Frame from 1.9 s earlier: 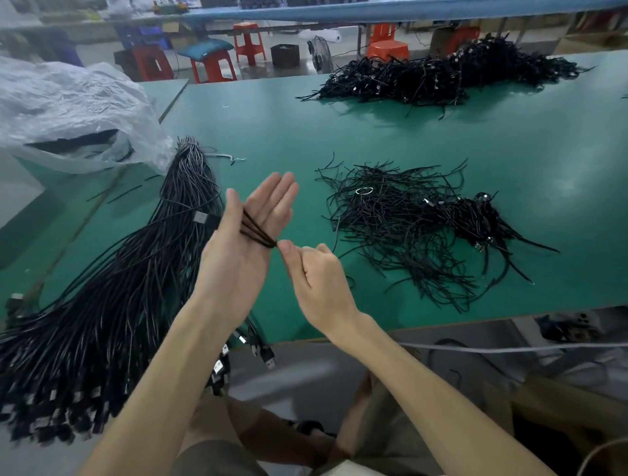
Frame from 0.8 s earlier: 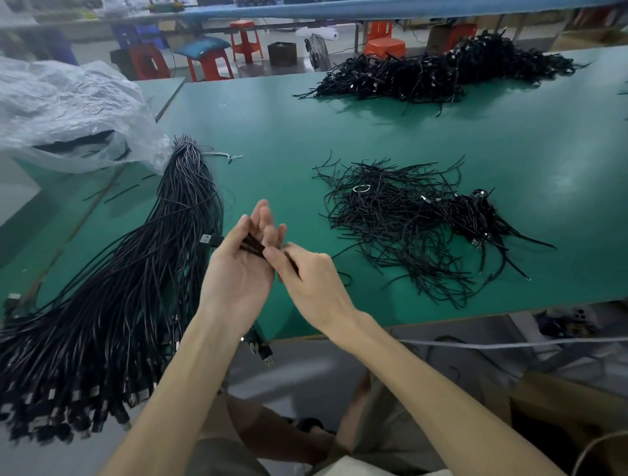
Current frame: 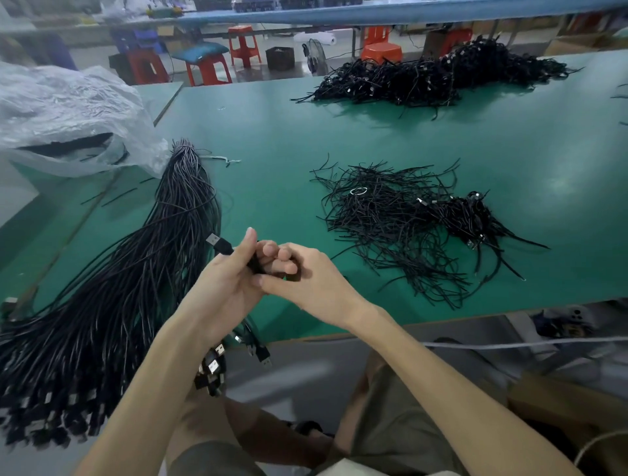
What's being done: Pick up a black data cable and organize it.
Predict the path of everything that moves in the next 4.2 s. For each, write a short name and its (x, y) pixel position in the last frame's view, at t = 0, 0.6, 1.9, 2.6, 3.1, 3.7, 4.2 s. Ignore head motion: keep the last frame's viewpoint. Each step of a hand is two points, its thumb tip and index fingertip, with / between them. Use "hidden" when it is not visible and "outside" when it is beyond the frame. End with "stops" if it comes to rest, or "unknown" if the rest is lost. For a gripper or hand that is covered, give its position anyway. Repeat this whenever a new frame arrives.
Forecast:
black USB data cable: (255, 263) (257, 265) (279, 263) (290, 262) (268, 231) (270, 233) (279, 235)
black twist tie: hidden hidden hidden hidden hidden (371, 195) (315, 225)
left hand: (258, 229)/(278, 252) (246, 268)/(265, 273) (279, 266)/(278, 266) (295, 261)/(283, 279) (261, 233)/(263, 256) (262, 232)/(264, 258) (272, 234)/(276, 256)
right hand: (255, 281)/(266, 268) (255, 283)/(264, 276) (285, 276)/(286, 282) (318, 265)/(302, 269) (362, 201)/(381, 180) (367, 198)/(370, 200) (303, 227)/(293, 226)

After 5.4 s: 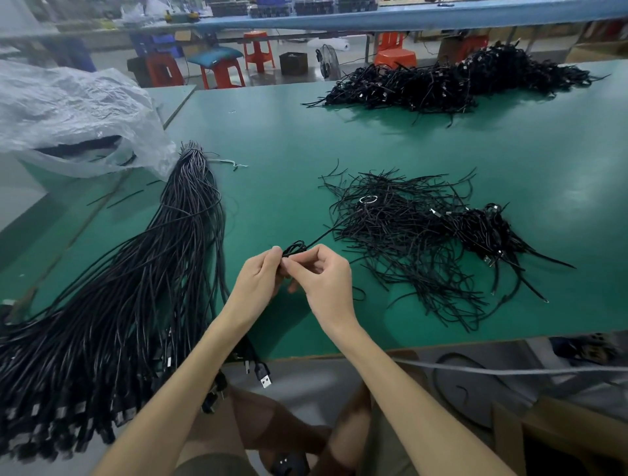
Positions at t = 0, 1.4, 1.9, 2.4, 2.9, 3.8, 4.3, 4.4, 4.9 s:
black USB data cable: (289, 251) (271, 258) (271, 255) (275, 260) (288, 274) (298, 257) (290, 265) (295, 266) (297, 260)
black twist tie: (285, 258) (272, 261) (271, 260) (280, 258) hidden hidden hidden hidden hidden
left hand: (277, 247)/(278, 277) (267, 252)/(258, 274) (264, 254)/(251, 270) (261, 249)/(277, 257) (284, 261)/(291, 225) (289, 238)/(283, 270) (284, 261)/(305, 240) (289, 255)/(308, 246) (296, 241)/(286, 270)
right hand: (286, 260)/(293, 265) (268, 270)/(273, 276) (274, 263)/(279, 281) (288, 260)/(293, 280) (286, 267)/(295, 286) (297, 261)/(303, 283) stops

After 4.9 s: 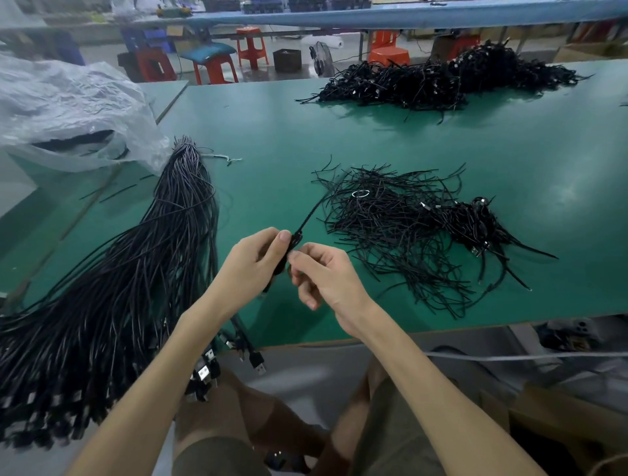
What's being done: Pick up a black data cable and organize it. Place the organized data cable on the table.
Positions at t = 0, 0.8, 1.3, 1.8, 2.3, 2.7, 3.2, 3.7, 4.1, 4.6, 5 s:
black USB data cable: (289, 249) (292, 262) (312, 263) (458, 217) (448, 212) stops
black USB data cable: hidden hidden hidden (219, 280) (246, 269) (314, 283) (307, 267) (300, 257) (281, 257) (270, 283) (271, 232)
left hand: (288, 232)/(278, 260) (297, 243)/(281, 269) (299, 229)/(303, 272) (221, 268)/(194, 274) (253, 249)/(239, 268) (322, 260)/(320, 280) (303, 256)/(308, 228) (301, 222)/(324, 237) (272, 204)/(296, 231) (222, 227)/(217, 278) (265, 241)/(284, 243)
right hand: (289, 255)/(298, 274) (297, 265)/(310, 272) (343, 259)/(344, 263) (463, 226)/(465, 240) (445, 232)/(451, 212) (335, 282)/(300, 239) (309, 274)/(298, 264) (304, 266)/(296, 268) (296, 273)/(286, 269) (294, 281)/(322, 294) (281, 210)/(284, 252)

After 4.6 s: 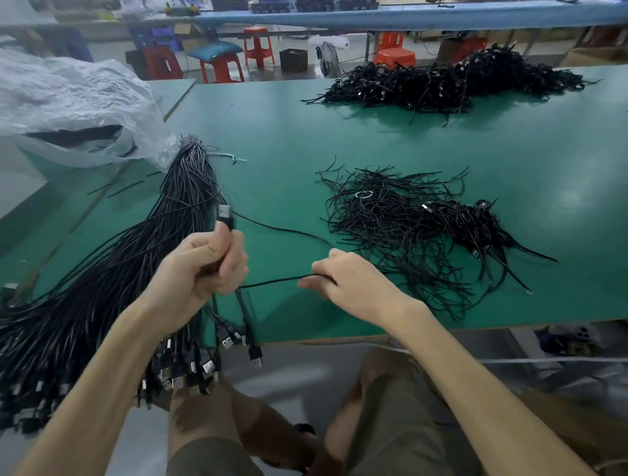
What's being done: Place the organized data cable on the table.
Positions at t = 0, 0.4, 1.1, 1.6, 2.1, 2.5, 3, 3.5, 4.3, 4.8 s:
black USB data cable: (275, 281) (277, 231) (277, 251) (271, 260) (272, 265) (258, 259) (259, 264) (286, 256) (276, 261) (267, 259)
left hand: (230, 225)/(224, 274) (270, 240)/(289, 241) (273, 241)/(271, 282) (272, 261)/(277, 272) (274, 232)/(298, 254) (251, 235)/(282, 237) (236, 217)/(235, 239) (293, 252)/(292, 289) (261, 242)/(284, 237) (255, 233)/(272, 241)
right hand: (297, 279)/(325, 293) (287, 210)/(289, 251) (278, 233)/(302, 279) (274, 231)/(288, 258) (282, 226)/(283, 263) (264, 252)/(269, 285) (285, 242)/(293, 282) (299, 209)/(294, 245) (288, 257)/(295, 241) (278, 266)/(304, 252)

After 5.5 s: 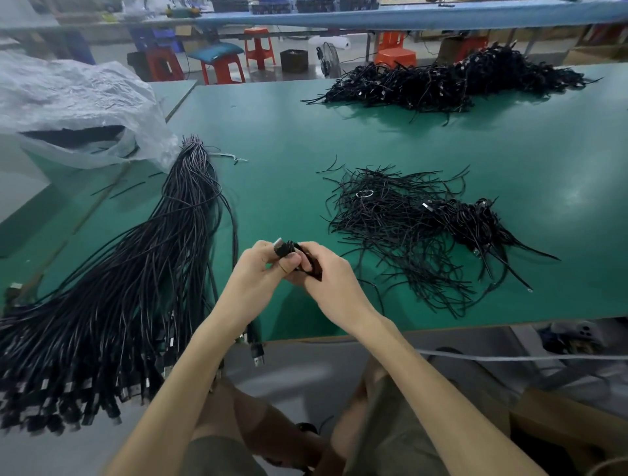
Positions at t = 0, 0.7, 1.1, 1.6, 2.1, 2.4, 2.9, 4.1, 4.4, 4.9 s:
black USB data cable: (299, 255) (291, 263) (297, 267) (280, 234) (276, 236) (278, 236) (277, 237) (285, 241) (279, 246) (270, 247)
black twist tie: hidden hidden hidden hidden hidden hidden (345, 269) (272, 233) (273, 254) (265, 254)
left hand: (295, 256)/(307, 266) (291, 264)/(278, 259) (297, 262)/(280, 287) (273, 233)/(266, 259) (269, 234)/(271, 259) (271, 236)/(268, 261) (270, 235)/(268, 262) (274, 234)/(275, 266) (272, 239)/(268, 265) (264, 243)/(261, 265)
right hand: (296, 274)/(288, 254) (312, 271)/(299, 266) (319, 272)/(297, 275) (354, 241)/(361, 219) (352, 264)/(363, 269) (356, 261)/(365, 263) (355, 262)/(363, 265) (285, 249)/(288, 257) (266, 257)/(284, 233) (264, 259)/(275, 249)

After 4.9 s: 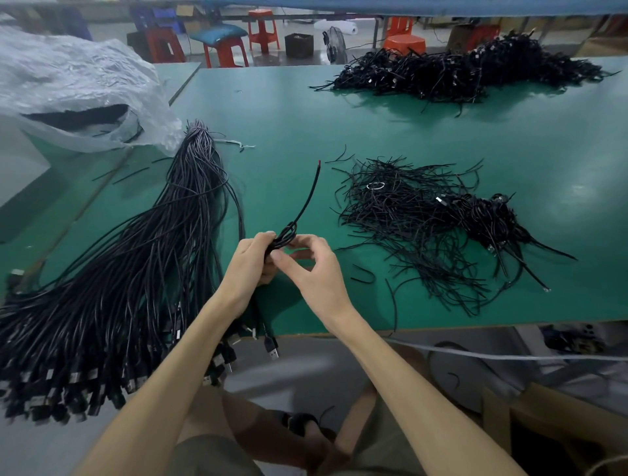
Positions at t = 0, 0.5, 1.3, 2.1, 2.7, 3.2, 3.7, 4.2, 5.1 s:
black USB data cable: (281, 239) (282, 238) (272, 239) (277, 238) (291, 250) (271, 251) (278, 252) (290, 238) (287, 253)
black twist tie: (275, 246) (278, 247) (273, 246) (284, 238) (281, 245) (279, 250) (289, 245) (299, 239) (294, 260)
left hand: (274, 235)/(271, 258) (273, 237)/(265, 257) (265, 235)/(255, 249) (258, 246)/(280, 237) (289, 257)/(302, 238) (280, 225)/(269, 253) (275, 237)/(284, 242) (293, 250)/(305, 227) (296, 244)/(287, 258)
right hand: (274, 252)/(285, 242) (281, 254)/(285, 259) (276, 252)/(280, 268) (291, 240)/(290, 257) (292, 252)/(287, 259) (284, 251)/(290, 269) (298, 252)/(308, 265) (305, 234)/(312, 250) (305, 258)/(318, 249)

